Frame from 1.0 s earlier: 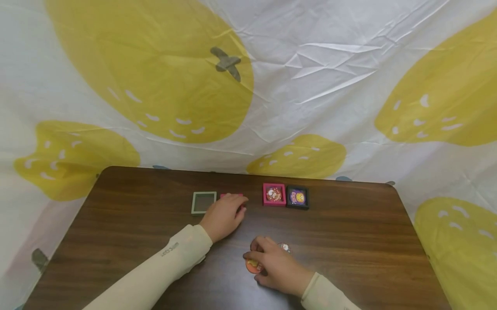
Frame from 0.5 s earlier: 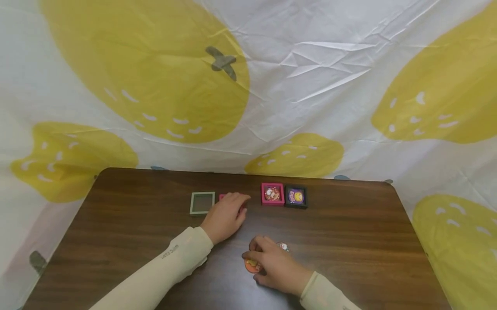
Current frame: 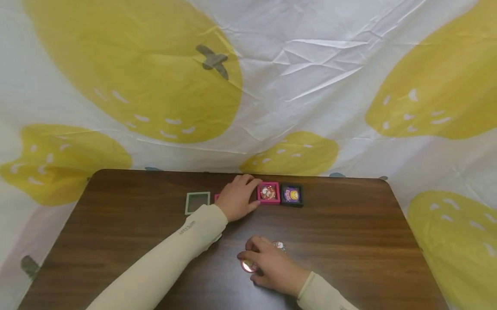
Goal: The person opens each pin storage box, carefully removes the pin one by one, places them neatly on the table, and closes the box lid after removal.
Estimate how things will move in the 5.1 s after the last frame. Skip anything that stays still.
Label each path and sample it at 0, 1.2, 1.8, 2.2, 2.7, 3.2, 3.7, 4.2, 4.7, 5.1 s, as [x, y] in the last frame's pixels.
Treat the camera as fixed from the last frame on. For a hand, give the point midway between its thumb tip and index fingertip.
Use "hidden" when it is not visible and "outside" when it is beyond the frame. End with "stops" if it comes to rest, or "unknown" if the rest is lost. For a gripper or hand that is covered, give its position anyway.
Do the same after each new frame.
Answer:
pink hinged pin box: [269, 193] [269, 193] [261, 192] [262, 197] [256, 199] [248, 198] [242, 196] [239, 195] [252, 192] [255, 193]
red cartoon pin: [268, 192] [268, 192] [260, 191] [262, 197] [256, 199] [247, 198] [241, 196] [239, 194] [252, 192] [255, 193]
left hand: [256, 189] [262, 189] [255, 189] [255, 195] [251, 197] [243, 196] [237, 193] [234, 191] [245, 188] [248, 188]
right hand: [241, 259] [241, 258] [243, 254] [250, 246] [256, 241] [263, 232] [272, 219] [275, 207] [268, 198] [266, 193]

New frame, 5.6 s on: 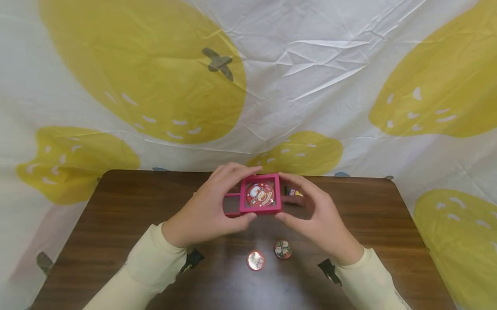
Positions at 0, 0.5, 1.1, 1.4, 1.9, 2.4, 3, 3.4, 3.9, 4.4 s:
pink hinged pin box: [260, 194] [257, 199] [258, 205] [260, 205] [262, 207] [262, 210] [261, 212] [261, 213] [261, 207] [266, 206]
red cartoon pin: [260, 195] [255, 202] [256, 206] [258, 206] [260, 208] [261, 210] [258, 213] [259, 215] [261, 205] [270, 202]
left hand: [255, 190] [262, 198] [264, 205] [267, 204] [271, 208] [272, 209] [270, 212] [273, 212] [263, 191] [249, 184]
right hand: [270, 191] [266, 203] [260, 195] [263, 193] [264, 196] [264, 200] [259, 202] [263, 204] [263, 196] [270, 192]

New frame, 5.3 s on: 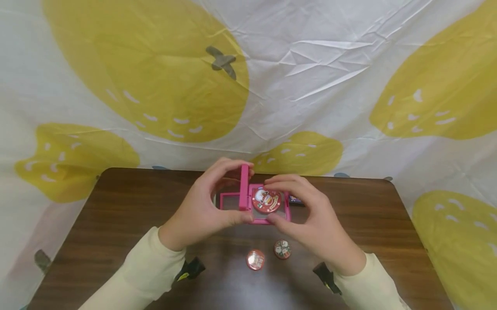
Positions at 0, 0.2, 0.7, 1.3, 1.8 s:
pink hinged pin box: [263, 201] [264, 202] [264, 204] [259, 204] [245, 200]
red cartoon pin: [267, 200] [267, 202] [270, 206] [289, 204] [317, 207]
left hand: [252, 187] [251, 190] [255, 193] [248, 193] [232, 190]
right hand: [261, 200] [259, 200] [257, 202] [273, 200] [301, 203]

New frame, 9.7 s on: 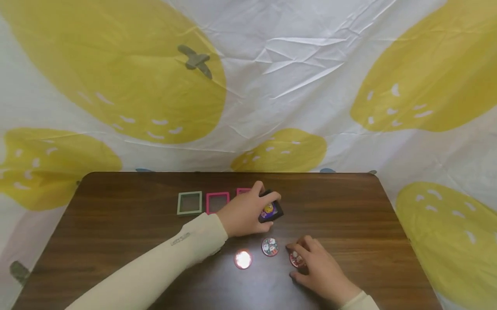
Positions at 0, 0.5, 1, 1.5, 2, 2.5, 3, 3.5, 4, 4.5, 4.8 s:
black hinged pin box: [269, 208] [230, 216] [234, 220] [244, 224] [243, 228] [243, 231] [243, 232] [242, 234] [242, 235] [243, 237] [241, 232]
purple cartoon pin: [269, 210] [229, 216] [232, 221] [242, 225] [243, 228] [243, 231] [241, 232] [242, 234] [241, 235] [241, 237] [240, 232]
left hand: [271, 206] [236, 215] [234, 215] [243, 221] [250, 224] stops
right hand: [282, 252] [282, 248] [268, 226] [246, 211] [244, 214] [245, 216] [245, 216] [245, 220] [246, 220] [245, 223] [248, 217]

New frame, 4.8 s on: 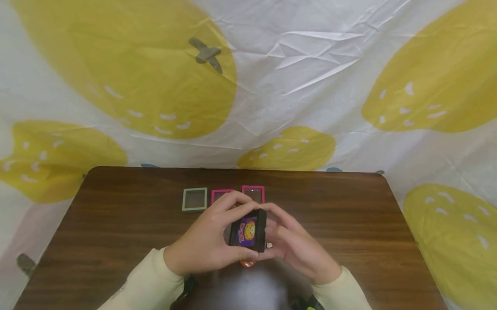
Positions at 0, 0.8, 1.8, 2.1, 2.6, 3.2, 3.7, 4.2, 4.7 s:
black hinged pin box: [248, 231] [252, 234] [259, 226] [259, 223] [257, 221] [255, 222] [255, 222] [251, 222] [248, 219]
purple cartoon pin: [247, 231] [251, 235] [259, 226] [259, 223] [257, 222] [257, 221] [254, 223] [284, 219] [295, 219]
left hand: [257, 226] [264, 230] [252, 214] [242, 204] [239, 203] [241, 204] [244, 208] [238, 209] [235, 207]
right hand: [255, 216] [253, 217] [260, 208] [263, 208] [264, 203] [250, 214] [248, 219] [267, 210] [277, 213]

